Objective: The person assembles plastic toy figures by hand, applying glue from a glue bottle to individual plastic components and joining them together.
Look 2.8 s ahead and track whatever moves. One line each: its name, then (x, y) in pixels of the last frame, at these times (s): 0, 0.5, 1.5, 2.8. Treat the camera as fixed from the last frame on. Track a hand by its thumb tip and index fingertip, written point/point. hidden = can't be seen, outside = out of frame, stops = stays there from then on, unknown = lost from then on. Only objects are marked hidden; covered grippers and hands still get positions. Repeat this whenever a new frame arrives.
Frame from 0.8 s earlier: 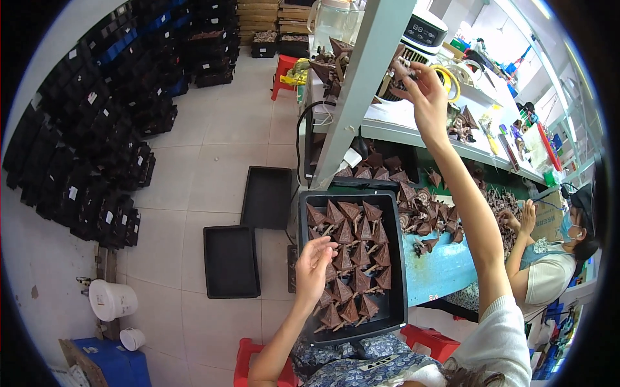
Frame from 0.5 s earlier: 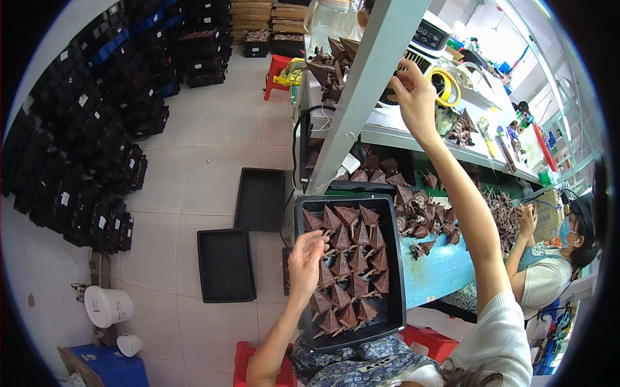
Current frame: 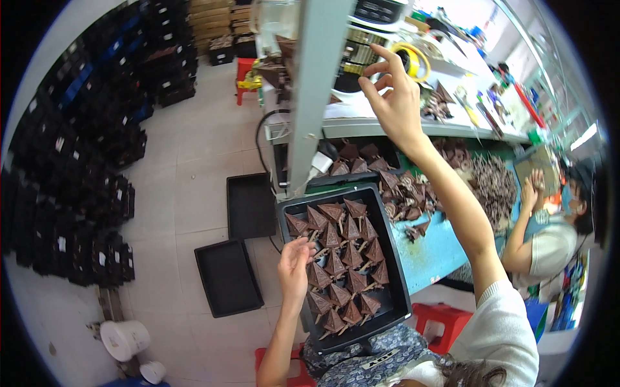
brown toy figure with pointed hat: (448, 208) (448, 208) (446, 261) (452, 267)
left hand: (304, 246)/(306, 240) (323, 286)/(324, 282) (451, 275)/(440, 242) (428, 260)/(440, 255)
right hand: (365, 86)/(371, 56) (440, 220)/(451, 226) (450, 267)/(451, 253) (458, 268)/(457, 268)

